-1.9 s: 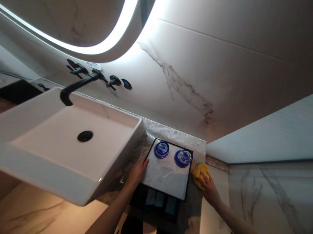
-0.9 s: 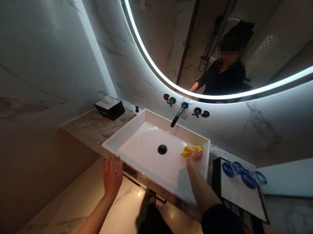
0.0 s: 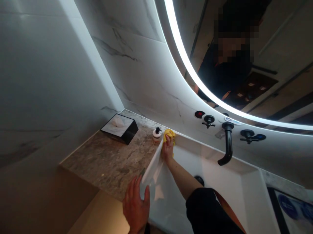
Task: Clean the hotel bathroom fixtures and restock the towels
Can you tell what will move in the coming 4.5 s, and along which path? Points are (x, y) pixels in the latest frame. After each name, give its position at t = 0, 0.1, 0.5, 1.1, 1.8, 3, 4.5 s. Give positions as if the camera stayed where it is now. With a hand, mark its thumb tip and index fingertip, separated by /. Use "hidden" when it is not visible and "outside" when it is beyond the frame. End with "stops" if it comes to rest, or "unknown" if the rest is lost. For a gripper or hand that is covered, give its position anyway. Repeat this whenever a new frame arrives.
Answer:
yellow cleaning cloth: (169, 136) (170, 138) (149, 190) (158, 195) outside (177, 179) (185, 150)
left hand: (146, 184)/(141, 175) (145, 186)/(141, 177) (134, 186)/(134, 175) (126, 179)/(132, 172) (138, 174)/(138, 168) (146, 178)/(140, 170) (145, 174)/(139, 170)
right hand: (166, 141)/(165, 134) (166, 144)/(168, 137) (147, 191)/(148, 186) (157, 197)/(151, 199) outside (174, 187)/(170, 181) (183, 161)/(180, 156)

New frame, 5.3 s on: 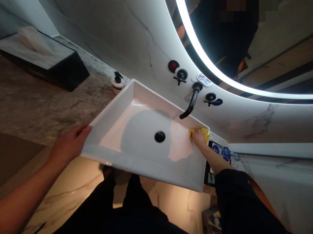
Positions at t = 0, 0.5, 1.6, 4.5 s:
yellow cleaning cloth: (200, 135) (190, 174) (141, 109) (149, 138)
right hand: (195, 134)/(193, 133) (187, 167)/(186, 167) (139, 108)/(143, 103) (151, 147)/(147, 149)

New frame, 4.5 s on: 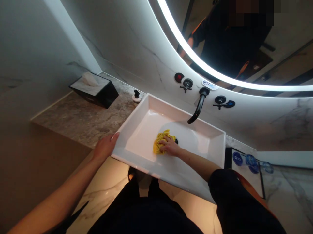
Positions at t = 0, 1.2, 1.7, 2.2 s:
yellow cleaning cloth: (163, 142) (200, 153) (182, 170) (162, 163)
right hand: (164, 150)/(161, 152) (194, 154)/(193, 145) (183, 173)/(178, 166) (167, 168)/(159, 164)

